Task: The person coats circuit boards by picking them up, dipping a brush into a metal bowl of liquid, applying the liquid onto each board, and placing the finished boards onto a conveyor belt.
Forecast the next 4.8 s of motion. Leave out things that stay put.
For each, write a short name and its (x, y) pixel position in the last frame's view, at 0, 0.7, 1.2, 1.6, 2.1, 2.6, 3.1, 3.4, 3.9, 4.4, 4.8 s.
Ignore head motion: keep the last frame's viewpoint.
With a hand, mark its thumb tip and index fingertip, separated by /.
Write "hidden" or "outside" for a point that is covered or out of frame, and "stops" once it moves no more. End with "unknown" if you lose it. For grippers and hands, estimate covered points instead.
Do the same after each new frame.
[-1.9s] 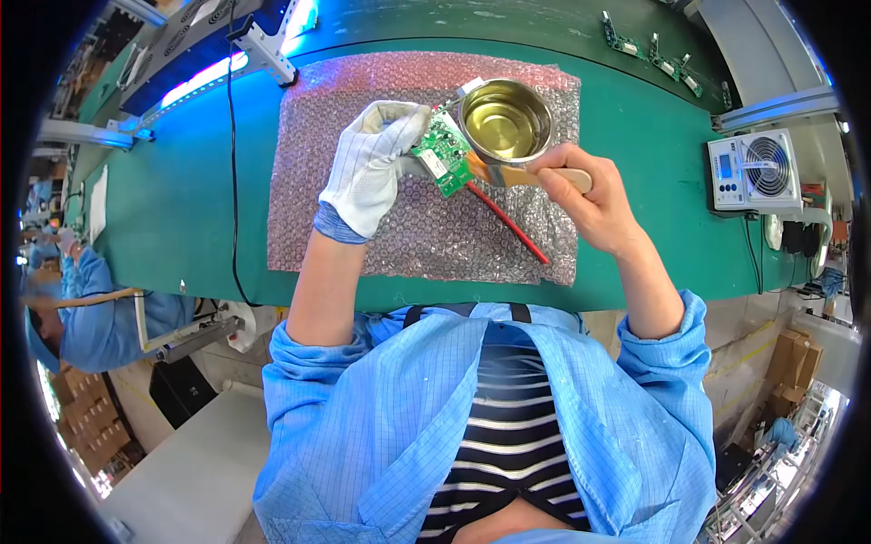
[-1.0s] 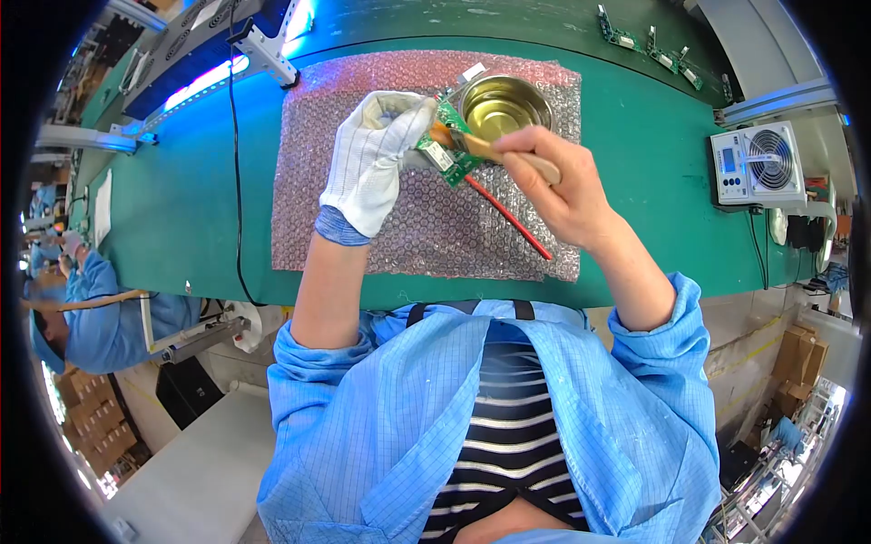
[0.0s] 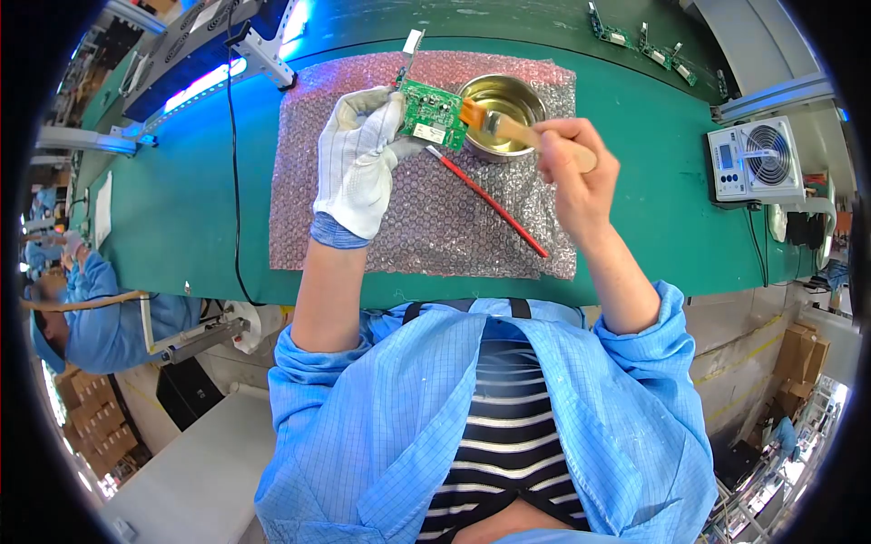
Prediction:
wide wooden-handled brush: (527, 136) (553, 130) (610, 134) (626, 125) (627, 126) (584, 118) (557, 122) (575, 117) (579, 108) (499, 135) (511, 158)
green circuit board: (431, 114) (422, 89) (344, 1) stops
green circuit board: (612, 35) (612, 35) (612, 35) (612, 35) (601, 29) (447, 69) (394, 139) (391, 142) (428, 145) (441, 166) (438, 155)
left hand: (394, 101)/(391, 95) (392, 67)/(388, 68) (333, 18)/(330, 24) outside (581, 20)/(565, 15) (406, 70)/(408, 72) (336, 127)/(357, 115) (336, 119)/(361, 112) (385, 115)/(405, 106) (416, 120)/(434, 112) (410, 112)/(425, 107)
right hand: (540, 144)/(529, 140) (585, 132)/(573, 130) (643, 145)/(633, 139) (653, 144)/(645, 135) (654, 142)/(645, 133) (612, 118)/(601, 118) (567, 112)/(561, 117) (590, 105)/(581, 111) (603, 101)/(592, 103) (523, 142)/(509, 131) (523, 156)/(518, 150)

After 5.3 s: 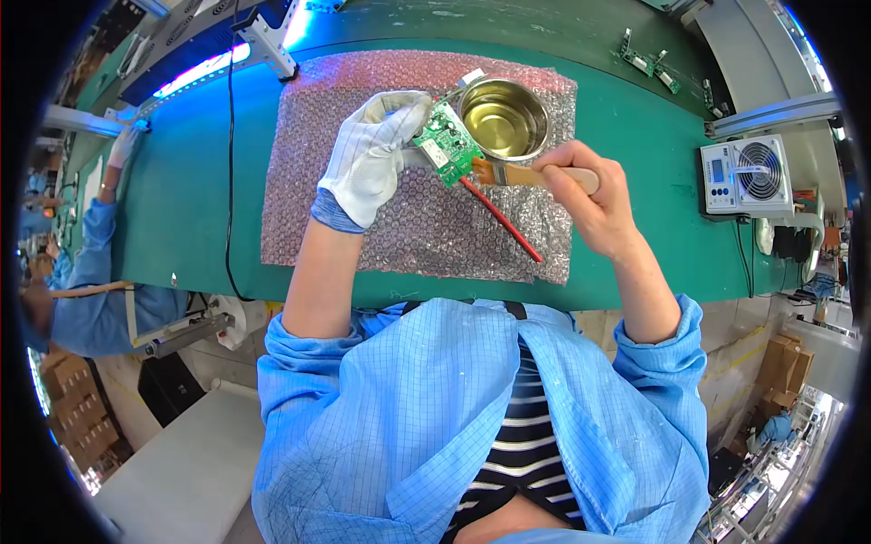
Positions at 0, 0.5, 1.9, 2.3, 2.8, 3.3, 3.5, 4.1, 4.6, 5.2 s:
wide wooden-handled brush: (533, 177) (507, 183) (517, 162) (520, 167) (616, 152) (640, 146) (643, 145) (637, 143) (569, 132) (576, 124)
green circuit board: (446, 144) (448, 144) (436, 111) (431, 105) (387, 25) (370, 2) stops
green circuit board: (637, 61) (637, 61) (637, 61) (637, 61) (637, 61) (637, 61) (637, 61) (547, 35) (397, 115) (397, 135)
left hand: (418, 103)/(427, 99) (420, 105)/(427, 100) (402, 98)/(401, 89) (404, 81)/(398, 77) (371, 1)/(370, 14) outside (612, 33)/(585, 28) (524, 29)/(518, 25) (350, 107)/(357, 107) (345, 118)/(359, 109)
right hand: (545, 173)/(538, 165) (517, 187)/(510, 178) (529, 159)/(524, 156) (538, 166)/(529, 164) (644, 166)/(635, 161) (663, 166)/(657, 159) (667, 167)/(661, 158) (660, 162)/(653, 155) (583, 121)/(575, 126) (589, 110)/(583, 118)

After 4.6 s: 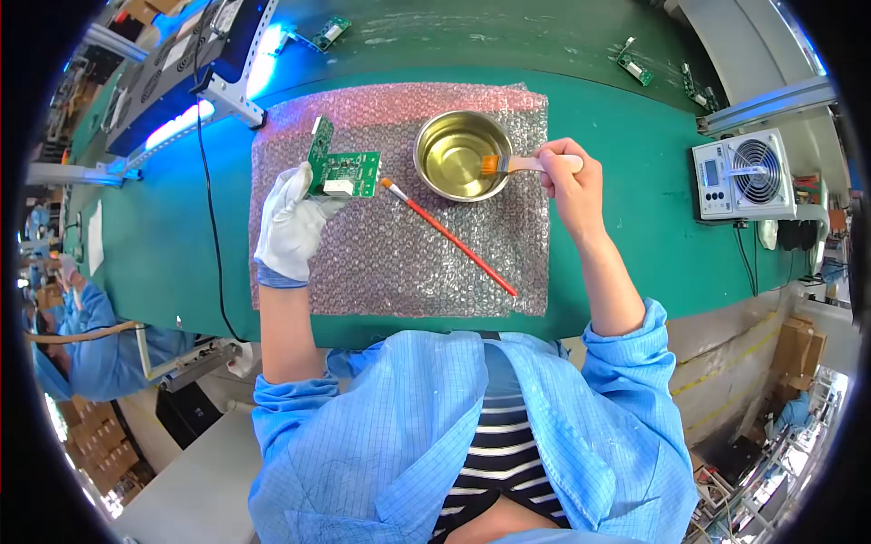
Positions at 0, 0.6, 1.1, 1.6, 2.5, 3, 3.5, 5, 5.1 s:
wide wooden-handled brush: (531, 165) (536, 157) (510, 161) (440, 196) (475, 230) (443, 244) (460, 243) (453, 230) (457, 225)
green circuit board: (346, 174) (354, 191) (391, 202) (409, 222) (400, 196) (405, 198) (405, 197) (393, 155) (394, 154)
left hand: (302, 170)/(311, 167) (298, 183)/(313, 169) (341, 173)/(361, 165) (369, 186)/(384, 175) (354, 172)/(366, 161) (362, 176)/(371, 167) (363, 183)/(369, 169) (338, 158)/(341, 146) (339, 155)/(342, 143)
right hand: (545, 152)/(538, 156) (548, 140)/(544, 148) (539, 155)/(529, 152) (459, 202)/(450, 189) (489, 227)/(483, 219) (458, 247)/(449, 236) (475, 239)/(468, 229) (471, 222)/(464, 219) (476, 221)/(468, 218)

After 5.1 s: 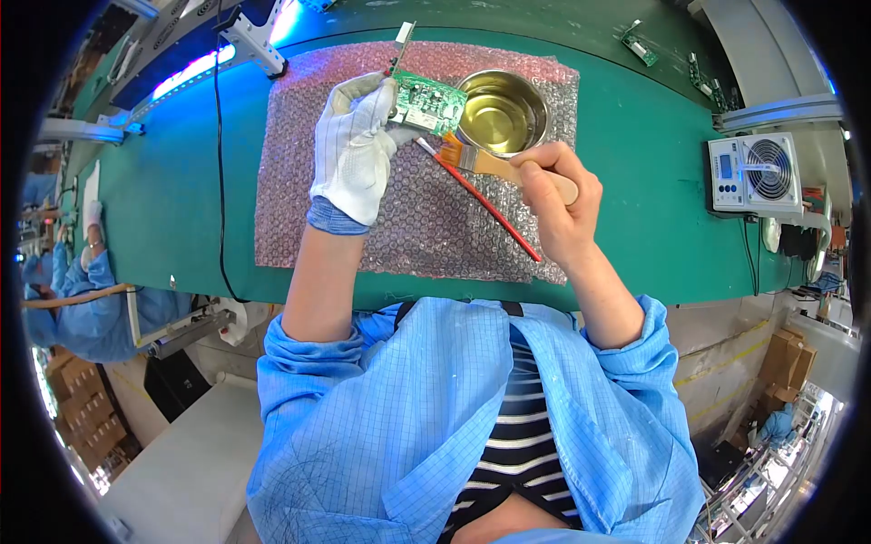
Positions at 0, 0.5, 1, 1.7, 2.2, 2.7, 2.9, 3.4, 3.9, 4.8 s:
wide wooden-handled brush: (506, 169) (585, 123) (636, 139) (662, 147) (658, 141) (620, 126) (574, 124) (588, 123) (604, 123) (517, 140)
green circuit board: (427, 105) (438, 58) outside outside stops
green circuit board: (640, 50) (640, 50) (640, 50) (640, 50) (636, 47) (461, 56) (407, 133) (389, 142) (414, 140) (454, 174)
left hand: (385, 85)/(384, 79) (406, 24)/(405, 29) outside (606, 19)/(576, 5) (619, 26)/(608, 20) (423, 54)/(425, 53) (356, 108)/(370, 106) (337, 130)/(356, 119) (368, 107)/(389, 99) (444, 115)/(448, 117)
right hand: (528, 165)/(517, 163) (628, 141)/(616, 134) (660, 162)/(650, 152) (680, 171)/(675, 160) (679, 167)/(673, 157) (656, 145)/(644, 136) (602, 116)/(589, 120) unknown

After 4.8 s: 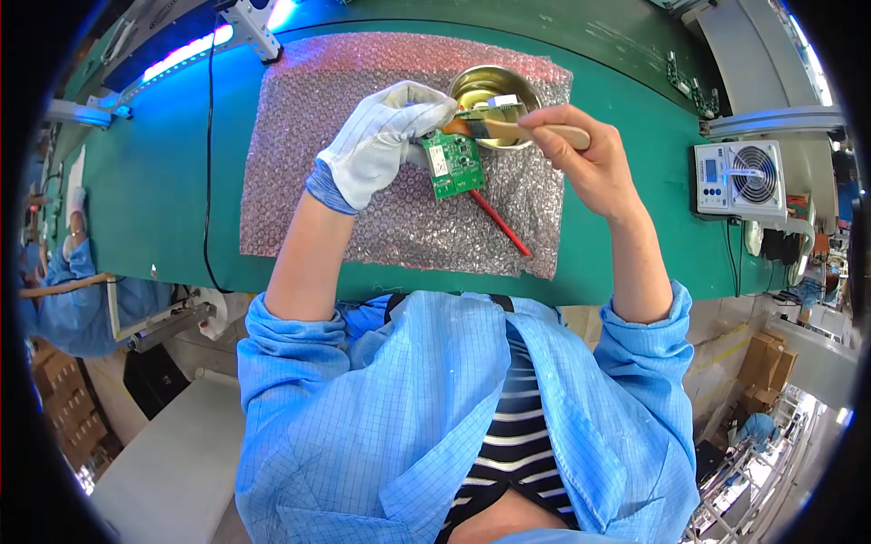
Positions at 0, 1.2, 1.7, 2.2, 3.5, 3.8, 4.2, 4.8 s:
wide wooden-handled brush: (517, 132) (494, 151) (504, 168) (533, 164) (571, 133) (616, 139) (627, 141) (598, 117)
green circuit board: (453, 162) (452, 133) (450, 135) (449, 134) (426, 94) (414, 61) outside outside
left hand: (446, 104)/(448, 106) (435, 89)/(434, 91) (433, 96)/(432, 91) (428, 102)/(427, 89) (395, 76)/(387, 70) (374, 35)/(373, 42) outside (228, 129)/(217, 124)
right hand: (535, 133)/(525, 125) (514, 163)/(507, 153) (520, 175)/(512, 165) (553, 158)/(540, 150) (601, 143)/(589, 138) (640, 161)/(633, 152) (647, 169)/(640, 155) (626, 140)/(613, 131)

